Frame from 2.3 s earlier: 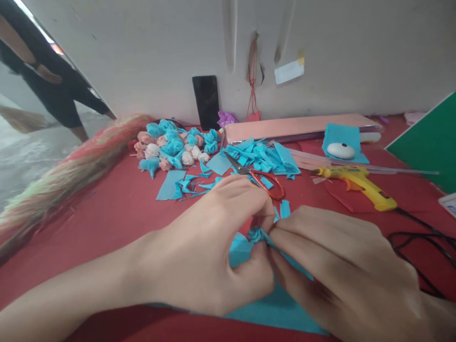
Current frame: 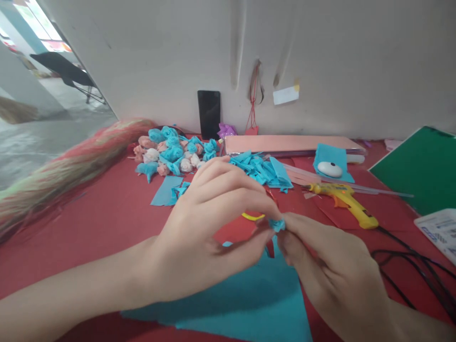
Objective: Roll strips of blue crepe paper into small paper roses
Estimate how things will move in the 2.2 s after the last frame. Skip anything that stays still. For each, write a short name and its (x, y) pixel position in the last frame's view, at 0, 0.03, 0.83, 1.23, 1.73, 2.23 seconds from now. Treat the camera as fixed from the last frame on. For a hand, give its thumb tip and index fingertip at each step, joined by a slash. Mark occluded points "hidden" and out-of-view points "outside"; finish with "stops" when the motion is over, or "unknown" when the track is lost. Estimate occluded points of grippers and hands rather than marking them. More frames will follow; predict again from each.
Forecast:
small blue crepe paper rose: (277, 224) (277, 224) (278, 234) (273, 235) (274, 235) (278, 231)
left hand: (268, 218)/(278, 220) (269, 218)/(278, 219) (272, 229)/(290, 233) (272, 240)/(284, 239) (275, 237)/(286, 245) (281, 244)/(290, 242)
right hand: (278, 226)/(268, 246) (278, 225)/(266, 241) (293, 227)/(268, 249) (278, 228)/(274, 264) (293, 239)/(269, 242) (290, 230)/(278, 259)

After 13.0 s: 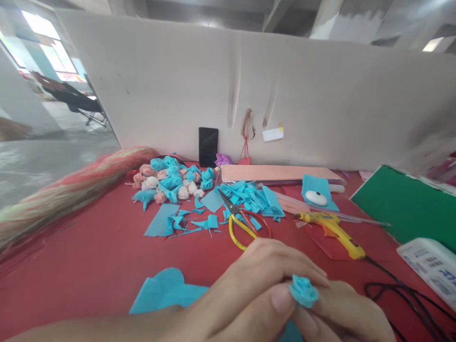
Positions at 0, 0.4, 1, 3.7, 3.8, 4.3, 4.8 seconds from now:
small blue crepe paper rose: (304, 292) (297, 271) (323, 295) (290, 330) (288, 331) (292, 289) (295, 258)
left hand: (330, 302)/(339, 272) (308, 272)/(320, 263) (294, 264)/(300, 294) (289, 302)/(282, 323) (284, 295)/(279, 314) (274, 294)/(276, 314) (271, 247)/(285, 259)

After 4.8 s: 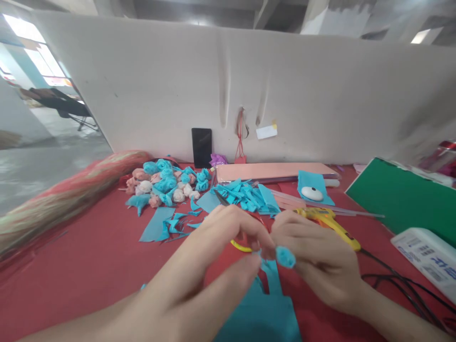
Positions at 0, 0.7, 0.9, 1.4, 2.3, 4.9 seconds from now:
small blue crepe paper rose: (286, 257) (279, 247) (280, 244) (280, 252) (286, 265) (300, 258)
left hand: (259, 249)/(274, 260) (261, 240)/(268, 258) (262, 243)/(268, 261) (263, 243)/(274, 266) (261, 248)/(273, 285) (212, 311)/(228, 296)
right hand: (283, 247)/(270, 274) (267, 260)/(252, 294) (267, 257)/(251, 288) (264, 254)/(267, 294) (274, 264)/(263, 279) (276, 266)/(263, 296)

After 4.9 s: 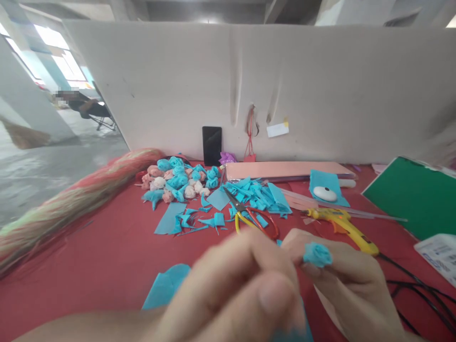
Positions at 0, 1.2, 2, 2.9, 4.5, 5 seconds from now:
small blue crepe paper rose: (318, 255) (290, 262) (305, 273) (295, 265) hidden hidden
left hand: (227, 300)/(242, 288) (296, 267)/(317, 266) (310, 273)/(317, 265) (308, 280)/(316, 278) (229, 280)/(234, 284) (226, 276)/(231, 285)
right hand: (293, 261)/(280, 288) (278, 275)/(283, 318) (292, 290)/outside (306, 292)/(311, 339) unknown

